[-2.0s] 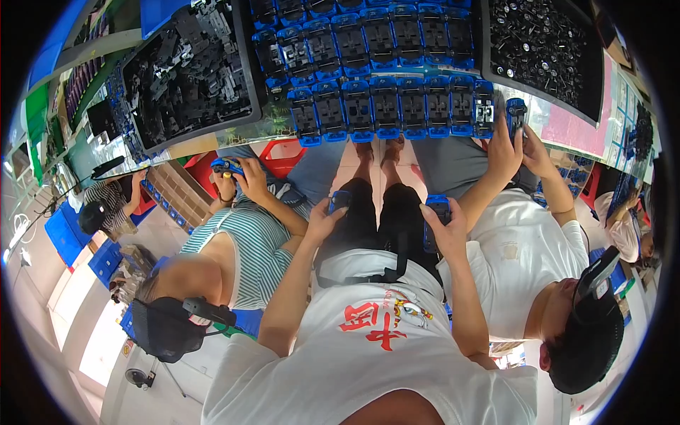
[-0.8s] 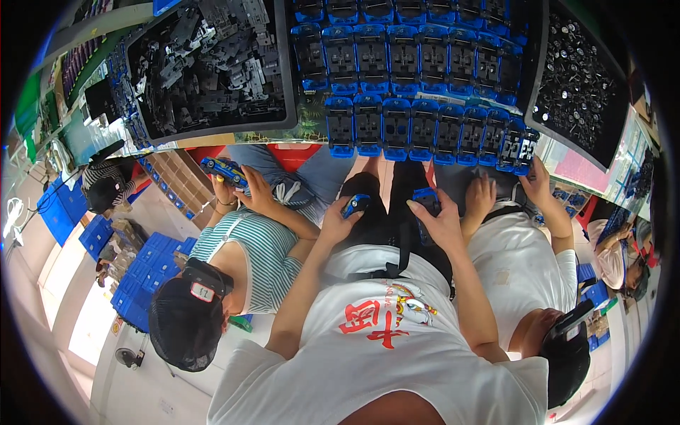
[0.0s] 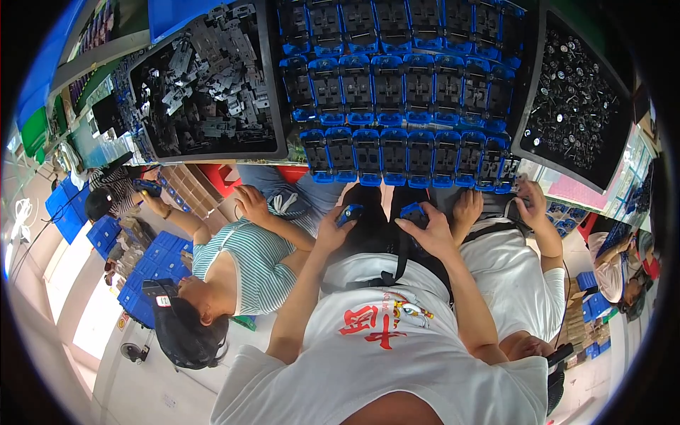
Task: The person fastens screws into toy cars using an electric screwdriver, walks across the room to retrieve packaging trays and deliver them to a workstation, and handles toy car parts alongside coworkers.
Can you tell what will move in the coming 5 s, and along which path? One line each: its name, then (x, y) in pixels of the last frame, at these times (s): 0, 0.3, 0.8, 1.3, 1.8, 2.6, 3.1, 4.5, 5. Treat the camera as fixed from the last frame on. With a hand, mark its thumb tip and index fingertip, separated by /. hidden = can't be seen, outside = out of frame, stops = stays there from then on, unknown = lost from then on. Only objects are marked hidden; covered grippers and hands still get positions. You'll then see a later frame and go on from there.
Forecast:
blue toy car: (348, 215) (347, 213) (347, 215) (349, 214) (353, 216) (329, 220) (319, 225) (323, 224) (322, 219)
blue toy car with black underside: (413, 217) (413, 215) (411, 212) (412, 216) (426, 208) (386, 157) (387, 154) (377, 206) (376, 202)
left hand: (353, 223)/(349, 211) (352, 222)/(347, 209) (352, 224)/(349, 211) (353, 223)/(349, 209) (358, 225)/(354, 212) (334, 230)/(333, 217) (325, 232)/(324, 220) (329, 233)/(327, 219) (328, 228)/(325, 214)
right hand: (401, 223)/(411, 212) (399, 223)/(410, 213) (399, 223)/(410, 213) (399, 226)/(409, 215) (411, 209)/(427, 163) (372, 135)/(417, 106) (379, 134)/(416, 110) (371, 190)/(397, 141) (373, 185)/(400, 137)

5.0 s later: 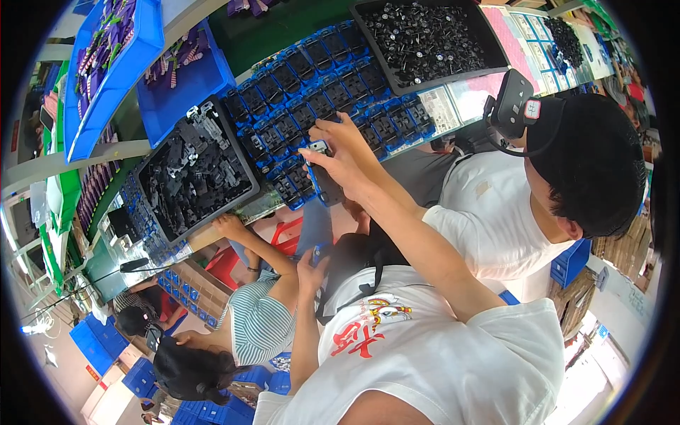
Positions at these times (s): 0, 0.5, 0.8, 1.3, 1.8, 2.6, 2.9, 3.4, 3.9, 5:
blue toy car: (320, 254) (320, 254) (318, 254) (314, 251) (314, 249) (314, 246) (316, 248) (308, 248) (317, 239) (314, 243)
blue toy car with black underside: (322, 174) (310, 152) (303, 143) (304, 141) (306, 157) (349, 191) (325, 163) (314, 171) (319, 154) (347, 220)
left hand: (327, 258)/(320, 249) (328, 260)/(321, 250) (326, 259)/(320, 249) (322, 256)/(316, 246) (320, 255)/(315, 244) (321, 250)/(315, 241) (324, 252)/(317, 243) (317, 254)/(312, 244) (325, 246)/(318, 235) (321, 248)/(315, 239)
right hand: (305, 153)/(315, 129) (292, 126)/(308, 124) (293, 115)/(324, 122) (296, 114)/(320, 121) (292, 129)/(316, 128) (331, 169)/(349, 152) (301, 142)/(332, 130) (292, 150)/(316, 137) (301, 128)/(317, 131) (327, 206)/(329, 196)

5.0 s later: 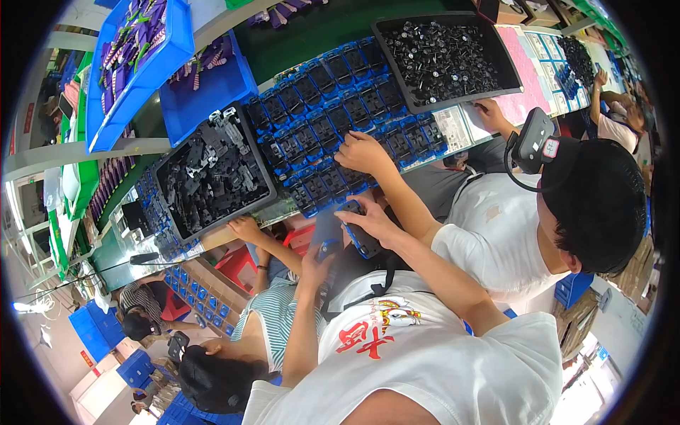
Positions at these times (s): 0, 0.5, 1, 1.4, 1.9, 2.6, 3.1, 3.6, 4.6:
blue toy car: (325, 251) (328, 253) (333, 247) (335, 240) (342, 227) (335, 252) (335, 258) (341, 255) (338, 253)
blue toy car with black underside: (359, 231) (393, 202) (378, 218) (408, 191) (405, 183) (383, 186) (373, 195) (369, 203) (368, 206)
left hand: (331, 255)/(326, 246) (335, 257)/(331, 247) (341, 253)/(336, 242) (342, 245)/(338, 236) (348, 232)/(343, 223) (342, 257)/(336, 249) stops
right hand: (341, 216)/(343, 207) (396, 175)/(401, 162) (366, 207)/(370, 180) (405, 165)/(407, 159) (398, 164)/(397, 159) (370, 176)/(370, 171) (361, 189)/(360, 185) (355, 202)/(354, 194) (356, 204)/(355, 197)

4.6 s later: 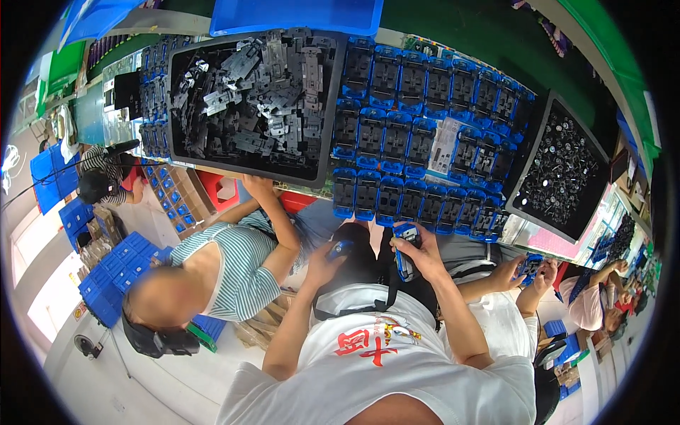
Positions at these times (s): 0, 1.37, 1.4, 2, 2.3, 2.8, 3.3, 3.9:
blue toy car with black underside: (405, 251) (406, 269) (408, 271) (440, 295) (480, 294) (424, 288) stops
right hand: (395, 242)/(397, 229) (397, 265)/(402, 244) (399, 268)/(403, 246) (445, 285)/(452, 269) (500, 290)/(511, 273) (426, 282)/(433, 262) stops

